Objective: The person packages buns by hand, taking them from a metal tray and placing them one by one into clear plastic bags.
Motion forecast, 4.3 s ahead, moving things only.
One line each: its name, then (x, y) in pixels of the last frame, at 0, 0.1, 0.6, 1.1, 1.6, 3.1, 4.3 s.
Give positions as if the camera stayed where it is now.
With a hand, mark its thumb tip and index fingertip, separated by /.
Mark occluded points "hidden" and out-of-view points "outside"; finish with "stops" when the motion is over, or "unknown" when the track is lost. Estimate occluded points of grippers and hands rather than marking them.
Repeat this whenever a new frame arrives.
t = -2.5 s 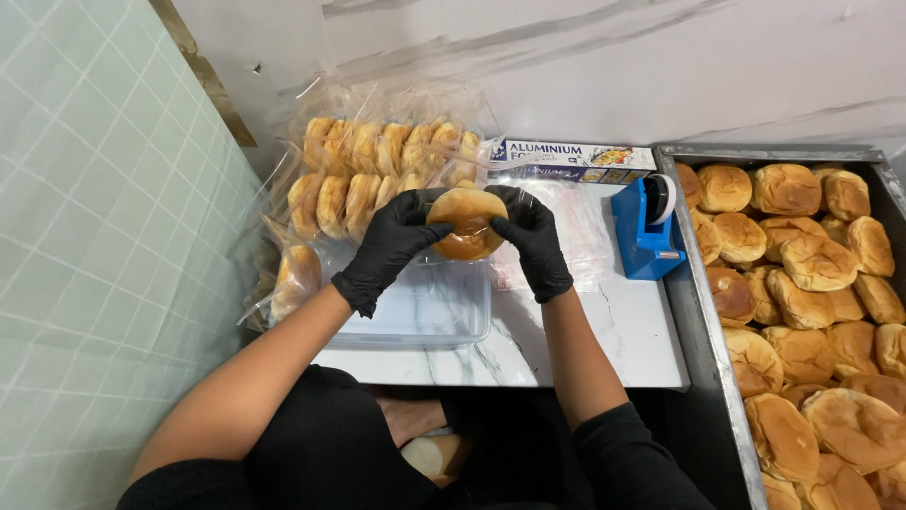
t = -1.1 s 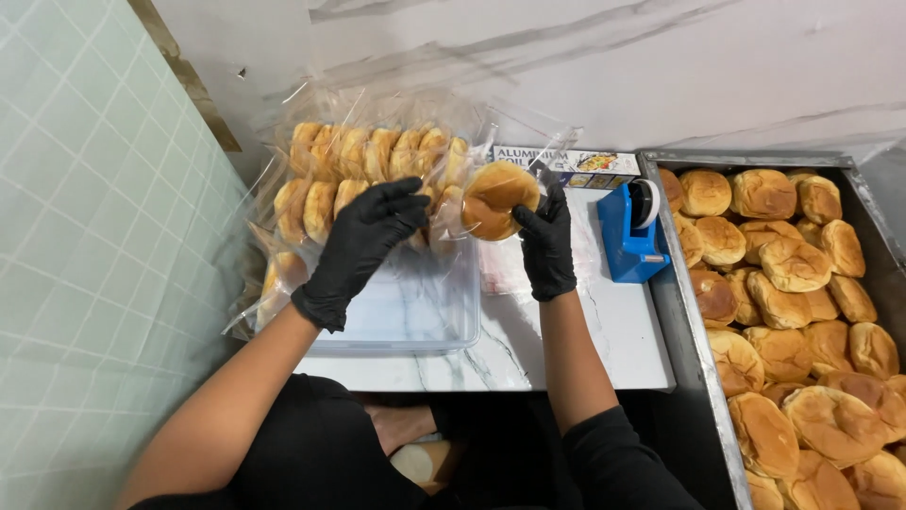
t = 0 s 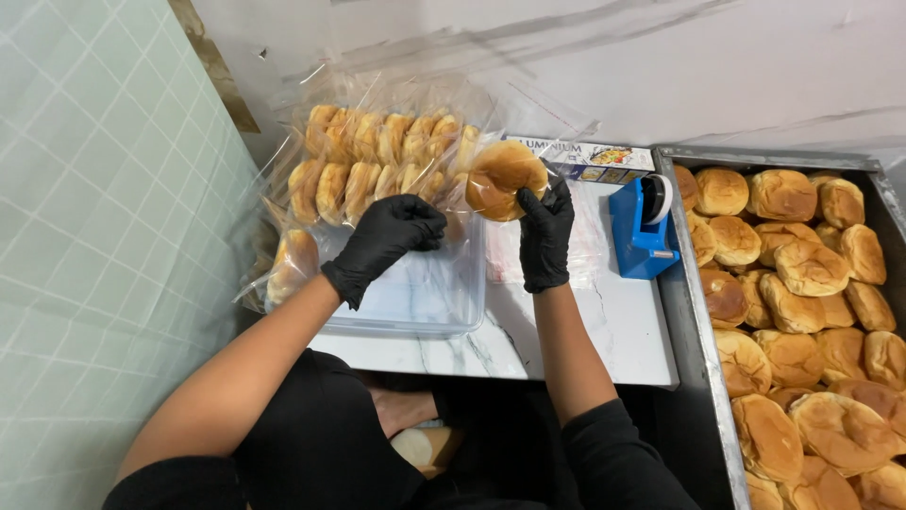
bun in clear plastic bag: (505, 180) (503, 182) (486, 189) (502, 186) (443, 230) (318, 268) (300, 276)
left hand: (449, 224)/(440, 219) (461, 231)/(451, 218) (457, 223)/(445, 219) (446, 215)/(436, 186) (441, 224)/(432, 189) (296, 257)/(303, 210) (307, 256)/(286, 213)
right hand: (517, 185)/(544, 161) (514, 186)/(540, 164) (499, 191)/(525, 167) (516, 190)/(548, 159) (458, 233)/(480, 178) (357, 240)/(339, 189) (356, 282)/(350, 246)

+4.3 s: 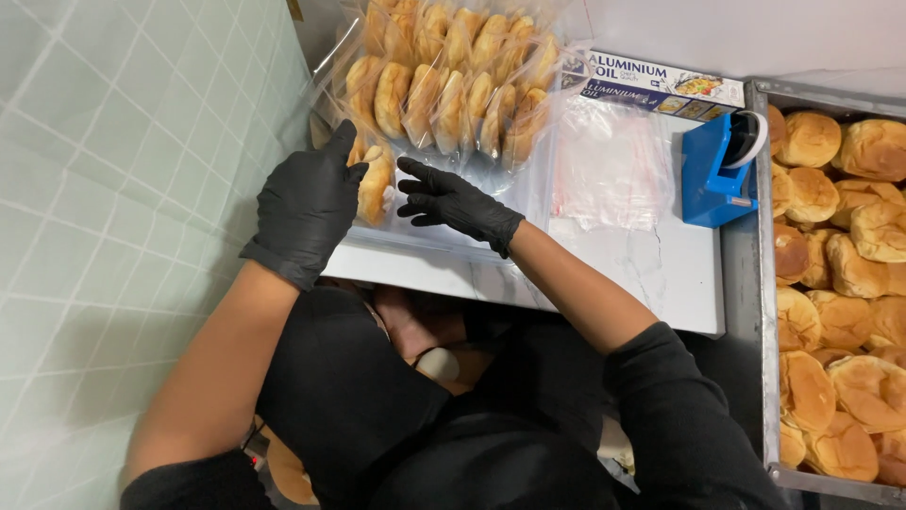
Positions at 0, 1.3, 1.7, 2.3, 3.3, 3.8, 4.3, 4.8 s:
bun in clear plastic bag: (374, 184) (371, 170) (357, 167) (366, 173) (378, 173) stops
left hand: (371, 165)/(349, 114) (391, 173)/(391, 195) (378, 197)/(384, 189) (393, 171)/(391, 185) (439, 278)/(455, 218) (482, 241)/(444, 188) (466, 234)/(472, 184) (578, 199)/(587, 196)
right hand: (409, 199)/(402, 160) (612, 127)/(622, 95) (594, 145)/(607, 113) (598, 147)/(609, 121) (593, 153)/(601, 127) (594, 153)/(605, 126) (606, 150)/(618, 125) (614, 140)/(616, 134)

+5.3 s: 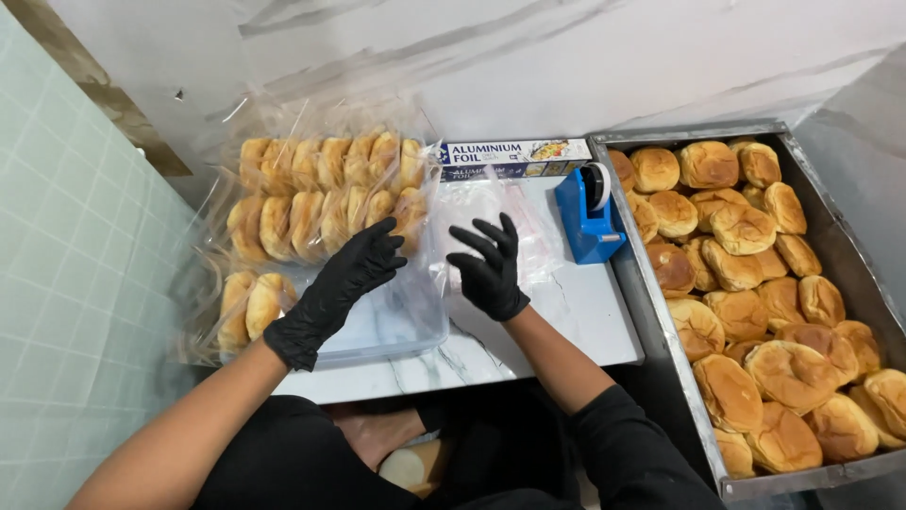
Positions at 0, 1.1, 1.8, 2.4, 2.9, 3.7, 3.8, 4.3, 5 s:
clear plastic zip bag: (442, 255) (428, 260) (418, 264) (421, 274) (418, 279) (413, 289) (412, 287) (415, 292) (446, 227)
left hand: (372, 238)/(388, 223) (402, 257)/(397, 232) (400, 257)/(397, 251) (402, 250)/(397, 252) (402, 251)/(400, 253) (403, 254)/(393, 285) (398, 255)/(395, 284) (396, 255)/(400, 276) (419, 286)/(409, 251)
right hand: (449, 258)/(447, 258) (455, 248)/(456, 239) (455, 243)/(457, 234) (460, 247)/(462, 241) (449, 249)/(451, 253) (454, 246)/(450, 252) (453, 251)/(446, 258) (455, 266)/(446, 266) (513, 211)/(503, 219)

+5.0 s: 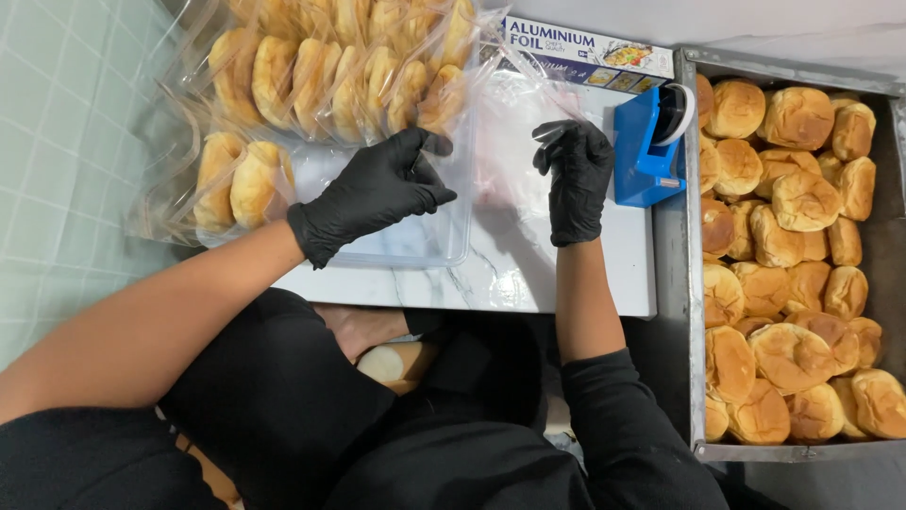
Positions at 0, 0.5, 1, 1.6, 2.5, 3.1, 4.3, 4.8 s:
clear plastic zip bag: (503, 127) (495, 133) (484, 131) (477, 138) (468, 185) (461, 199) (461, 206) (451, 214)
left hand: (451, 195)/(444, 147) (439, 207)/(430, 198) (442, 199)/(439, 187) (445, 233)/(446, 205) (448, 191)/(446, 192) (440, 183)/(434, 196) (435, 172)/(435, 184) (431, 180)/(433, 199)
right hand: (576, 123)/(561, 131) (572, 125)/(560, 136) (557, 134)/(544, 129) (517, 152)/(533, 120) (512, 159)/(493, 178) (509, 157)/(506, 158) (505, 153)/(496, 169) (623, 136)/(622, 116)

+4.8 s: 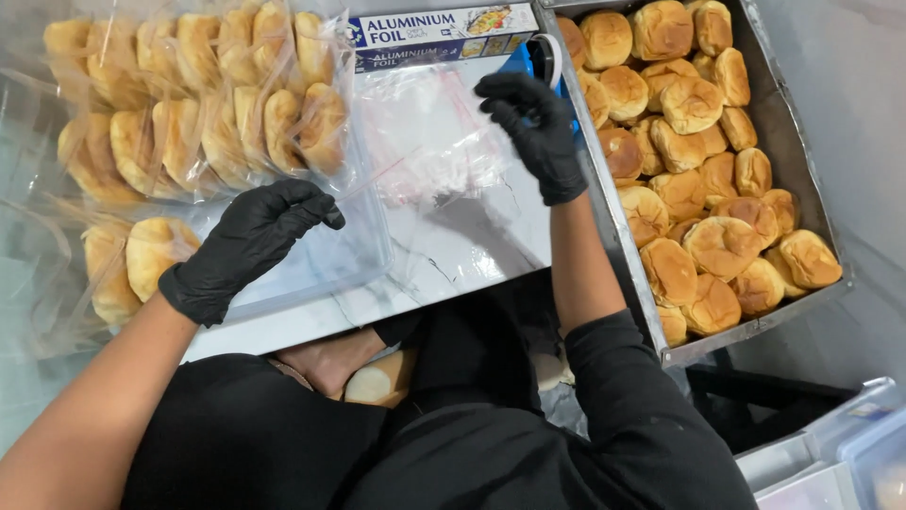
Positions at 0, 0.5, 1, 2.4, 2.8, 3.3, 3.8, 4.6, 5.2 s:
clear plastic zip bag: (361, 227) (343, 224) (330, 215) (351, 238) (357, 232) (365, 260) (361, 251) (357, 225) (357, 233)
golden creased bun: (691, 105) (691, 105) (687, 106) (742, 73) (476, 109) (349, 61) (328, 153) (357, 189) (371, 206)
left hand: (328, 202)/(338, 218) (313, 206)/(325, 214) (288, 205)/(303, 201) (299, 213)/(321, 200) (308, 208)/(322, 215) (314, 226)/(331, 216) (319, 217)/(337, 227) (319, 203)/(334, 198) (324, 207)/(332, 198)
right hand: (491, 103)/(485, 85) (742, 100)/(730, 102) (703, 104)/(719, 123) (745, 65)/(732, 39) (496, 102)/(499, 42) (364, 79)/(347, 41) (345, 161)/(321, 95) (389, 157)/(347, 151) (373, 206)/(359, 179)

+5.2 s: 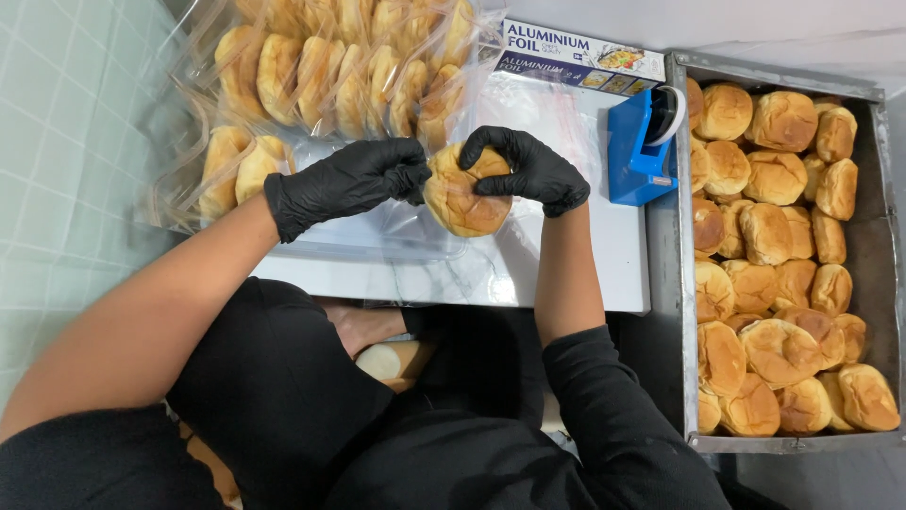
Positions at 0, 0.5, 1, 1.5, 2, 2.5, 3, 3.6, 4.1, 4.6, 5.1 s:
clear plastic zip bag: (446, 210) (444, 192) (447, 193) (449, 202) (443, 196) (456, 121) (449, 121) (455, 104) (449, 105) stops
golden creased bun: (467, 190) (469, 152) (464, 172) (460, 200) (450, 201) (491, 127) (482, 128) (485, 107) (473, 110) (465, 112) (463, 110)
left hand: (428, 175)/(435, 170) (418, 160)/(415, 155) (424, 148)/(424, 142) (431, 148)/(427, 143) (441, 139)/(426, 141) (399, 148)/(405, 102) (398, 99)/(404, 105) (397, 127)/(399, 108) (385, 130)/(394, 86) (393, 109)/(402, 71) (374, 105)/(395, 78)
right hand: (469, 191)/(465, 161) (482, 151)/(483, 122) (462, 174)/(465, 152) (505, 159)/(460, 170) (456, 190)/(453, 183) (505, 110)/(510, 110) (496, 122)/(499, 116) (503, 103)/(512, 87) (488, 110)/(495, 96) (499, 120)/(516, 123) (530, 128)/(522, 106)

